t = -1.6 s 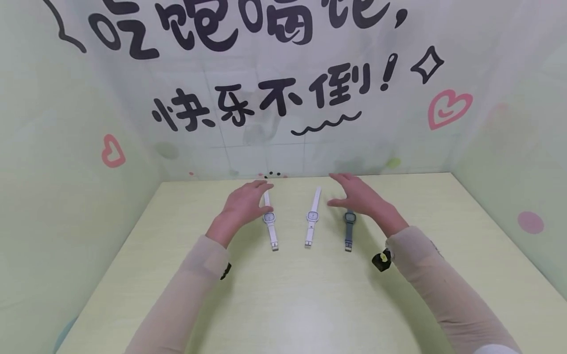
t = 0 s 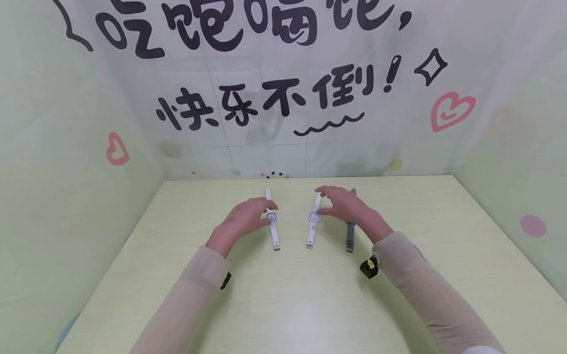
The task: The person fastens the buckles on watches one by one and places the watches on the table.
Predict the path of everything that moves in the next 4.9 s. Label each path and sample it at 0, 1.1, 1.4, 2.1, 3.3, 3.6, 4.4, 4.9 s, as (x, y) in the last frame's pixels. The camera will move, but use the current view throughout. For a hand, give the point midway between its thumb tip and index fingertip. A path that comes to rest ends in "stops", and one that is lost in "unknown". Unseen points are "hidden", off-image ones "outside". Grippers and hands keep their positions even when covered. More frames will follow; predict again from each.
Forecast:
white wristwatch: (272, 217) (272, 217) (272, 217) (272, 217) (256, 210) (253, 216) (274, 201) (277, 193)
left hand: (266, 216) (271, 230) (270, 235) (270, 237) (273, 227) (273, 214) (263, 184) (264, 175)
right hand: (308, 201) (302, 207) (299, 208) (287, 209) (282, 207) (289, 204) (285, 210) (274, 215)

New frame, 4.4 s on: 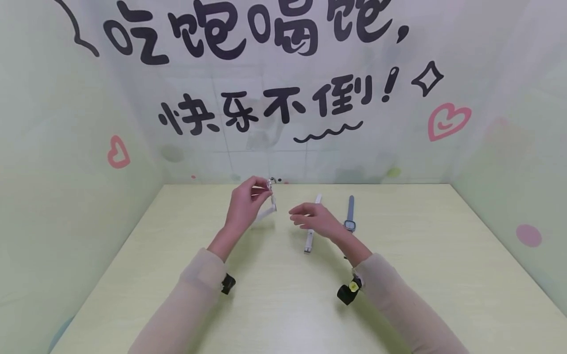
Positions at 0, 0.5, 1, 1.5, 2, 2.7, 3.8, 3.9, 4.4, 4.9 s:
white wristwatch: (274, 206) (277, 198) (284, 197) (288, 195) (288, 199) (286, 210) (281, 218) stops
left hand: (263, 189) (264, 180) (271, 179) (272, 179) (269, 182) (267, 184) (264, 187) (264, 187) (266, 192) (269, 192)
right hand: (284, 215) (273, 219) (262, 218) (276, 202) (296, 189) (292, 194) (279, 205) stops

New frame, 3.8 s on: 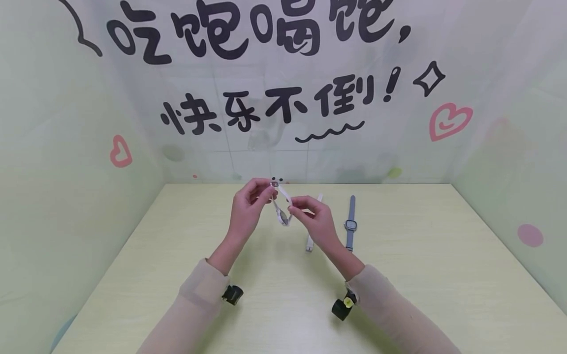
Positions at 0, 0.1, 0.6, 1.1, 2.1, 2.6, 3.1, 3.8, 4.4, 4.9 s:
left hand: (266, 186) (266, 187) (268, 191) (271, 191) (279, 199) (281, 203) (283, 205) (284, 210) (284, 213) (283, 209)
right hand: (281, 205) (281, 205) (282, 206) (281, 207) (285, 196) (280, 201) (282, 203) (284, 203) (290, 196) (294, 200)

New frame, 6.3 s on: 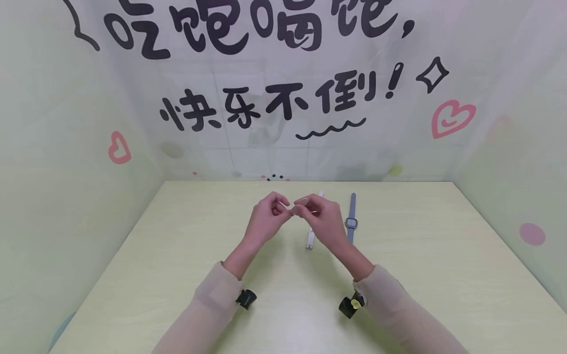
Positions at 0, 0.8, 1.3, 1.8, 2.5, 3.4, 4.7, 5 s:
white wristwatch: (291, 210) (294, 214) (290, 224) (289, 223) (289, 223) (287, 224) (293, 225) (291, 228)
right hand: (286, 207) (295, 201) (299, 200) (295, 203) (295, 208) (295, 213) (293, 216) (289, 218)

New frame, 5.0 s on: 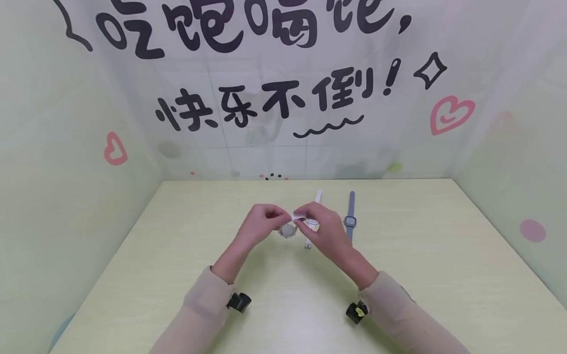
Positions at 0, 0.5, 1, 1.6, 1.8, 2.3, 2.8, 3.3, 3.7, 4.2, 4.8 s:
white wristwatch: (289, 227) (289, 225) (293, 224) (297, 217) (297, 217) (296, 217) (296, 218) (295, 223) (294, 223) (293, 224) (291, 220)
left hand: (282, 218) (276, 219) (273, 219) (282, 215) (283, 214) (282, 214) (282, 213) (285, 214) (285, 213) (287, 211) (278, 203)
right hand: (287, 218) (285, 219) (288, 218) (295, 208) (295, 208) (295, 208) (296, 210) (294, 213) (292, 213) stops

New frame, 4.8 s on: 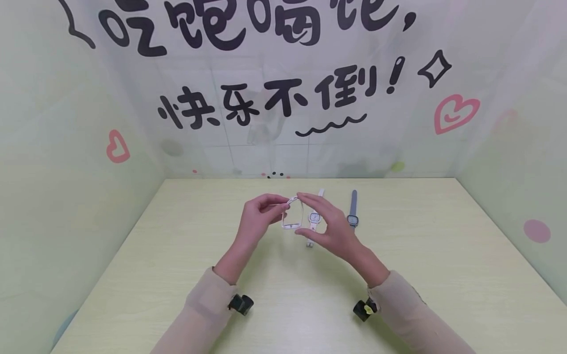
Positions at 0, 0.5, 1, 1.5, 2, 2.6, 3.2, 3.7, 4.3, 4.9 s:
white wristwatch: (292, 219) (295, 211) (286, 211) (277, 215) (274, 219) (274, 227) (274, 230) stops
left hand: (280, 202) (280, 204) (272, 204) (264, 207) (261, 213) (262, 221) unknown
right hand: (290, 214) (293, 205) (283, 204) (273, 209) (269, 214) (269, 221) (269, 224) (270, 225) (275, 219) (287, 212)

